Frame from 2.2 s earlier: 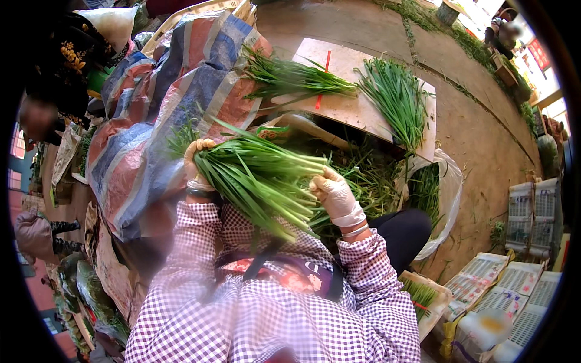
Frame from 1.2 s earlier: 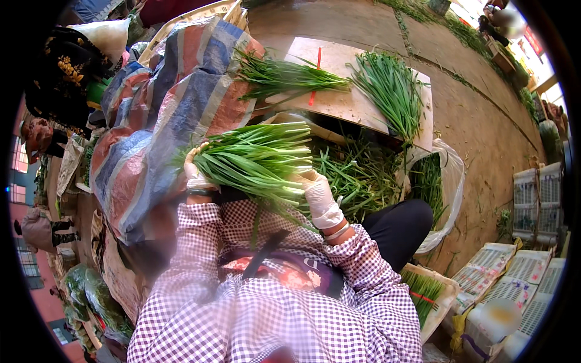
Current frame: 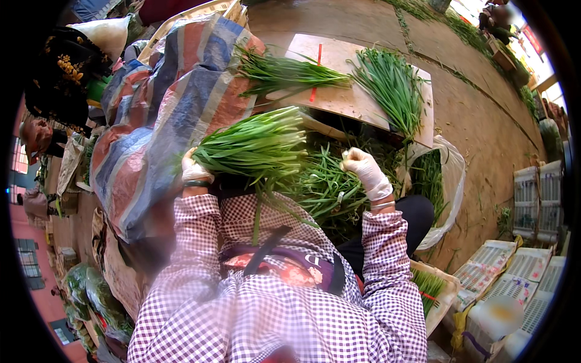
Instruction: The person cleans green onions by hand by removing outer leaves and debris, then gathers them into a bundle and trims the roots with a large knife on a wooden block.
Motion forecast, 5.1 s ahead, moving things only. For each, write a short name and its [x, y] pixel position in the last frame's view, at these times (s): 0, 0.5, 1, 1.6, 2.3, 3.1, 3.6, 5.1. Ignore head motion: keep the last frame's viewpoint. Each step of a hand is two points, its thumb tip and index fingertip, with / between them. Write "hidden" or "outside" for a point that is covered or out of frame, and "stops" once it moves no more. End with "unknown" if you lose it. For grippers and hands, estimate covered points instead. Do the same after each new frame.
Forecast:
right hand: [343, 166]/[345, 165] [282, 178]/[279, 174] [282, 188]/[278, 184] [296, 192]/[292, 184] [316, 183]/[317, 180] [307, 172]/[306, 162] [290, 175]/[285, 173] [287, 159]/[284, 156]

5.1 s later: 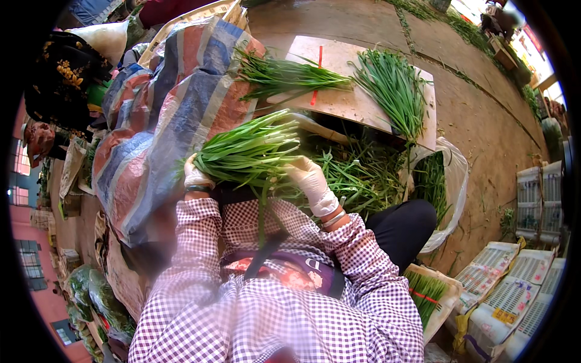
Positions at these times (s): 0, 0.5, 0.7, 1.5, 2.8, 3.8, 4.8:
bunch of green onions: [244, 152] [243, 152] [243, 151] [244, 169] [242, 169] [246, 167] [242, 173]
left hand: [195, 152]/[207, 146] [197, 152]/[208, 146] [196, 151]/[208, 145] [187, 149]/[188, 162] [185, 149]/[187, 161] [187, 144]/[189, 153] [189, 141]/[191, 152]
right hand: [287, 165]/[284, 162] [292, 167]/[292, 162] [290, 167]/[289, 162] [301, 169]/[300, 169] [297, 169]/[295, 169] [361, 162]/[359, 157] [287, 161]/[283, 154]

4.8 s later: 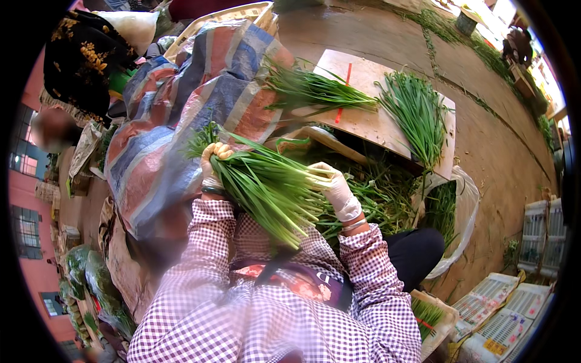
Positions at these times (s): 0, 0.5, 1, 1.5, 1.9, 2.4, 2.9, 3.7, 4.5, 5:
bunch of green onions: [263, 183] [265, 186] [269, 185] [264, 186] [264, 183] [260, 179] [259, 179] [266, 184] [267, 187] [273, 190]
left hand: [213, 143]/[213, 154] [212, 148]/[214, 156] [214, 148]/[217, 155] [215, 150]/[217, 158] [215, 151]/[217, 158] [211, 152]/[215, 156] [208, 154]/[212, 160] [212, 163]/[217, 169] [216, 156]/[219, 167] [252, 150]/[262, 162]
right hand: [310, 177]/[306, 170] [312, 182]/[309, 181] [320, 183]/[317, 181] [362, 189]/[367, 176] [310, 189]/[310, 182] [365, 183]/[368, 181] [330, 178]/[325, 174] [309, 172]/[307, 175] [337, 169]/[332, 159] [304, 210]/[297, 176]

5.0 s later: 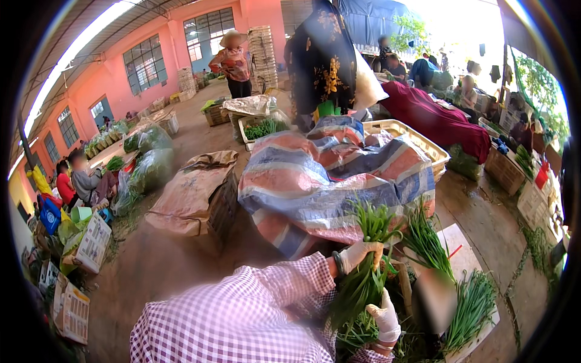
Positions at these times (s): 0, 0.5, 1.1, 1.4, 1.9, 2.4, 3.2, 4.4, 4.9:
bunch of green onions: [363, 277] [400, 272] [424, 293] [422, 314] [414, 318] [429, 328] [423, 335] stops
left hand: [381, 245]/[378, 256] [414, 276]/[411, 279] [430, 300]/[433, 292] [421, 300]/[424, 296] [417, 327]/[423, 321] [389, 327]/[389, 329] [386, 312]/[389, 306] [389, 306]/[396, 301] [392, 305]/[395, 302]
right hand: [366, 305]/[379, 284] [366, 297]/[388, 277] [403, 296]/[406, 289] [409, 301]/[412, 294] [418, 301]/[422, 294] [447, 330]/[453, 324] [444, 339]/[451, 332] [441, 339]/[447, 330] [440, 337]/[444, 328]

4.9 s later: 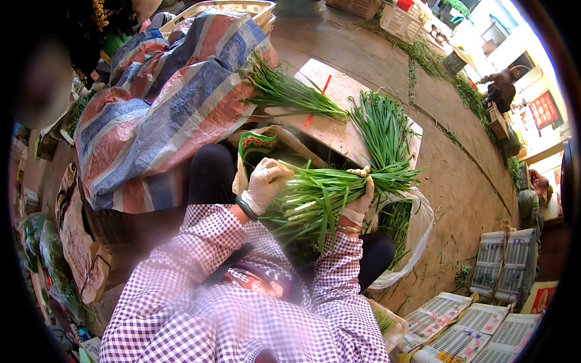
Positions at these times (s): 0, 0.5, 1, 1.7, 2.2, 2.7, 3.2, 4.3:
bunch of green onions: [343, 188] [346, 188] [353, 194] [346, 179] [329, 165] [325, 167] stops
left hand: [290, 179]/[290, 175] [275, 165]/[273, 167] [280, 195]/[285, 162] [305, 231]/[316, 189] [315, 193]/[322, 194] [315, 184]/[324, 193] [316, 184]/[325, 196] [320, 194]/[324, 197]
right hand: [370, 178]/[367, 167] [374, 180]/[374, 170] [377, 186]/[378, 173] [346, 178]/[343, 164] [347, 161]/[331, 161] [338, 183]/[321, 182] [331, 181]/[318, 185] [331, 166]/[333, 165]

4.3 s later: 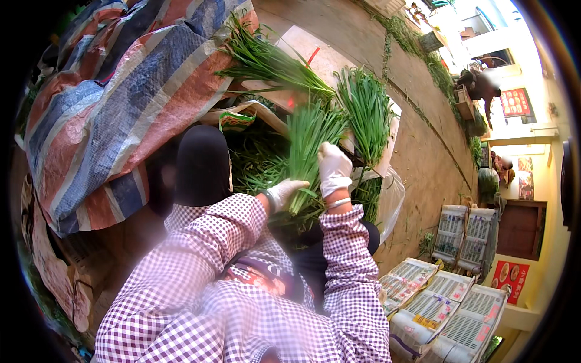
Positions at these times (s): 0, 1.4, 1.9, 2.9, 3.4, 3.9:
right hand: [321, 152]/[323, 151] [316, 197]/[314, 195] [317, 196]/[314, 194] [310, 200]/[306, 198] [316, 187]/[315, 189] [316, 194]/[316, 191]

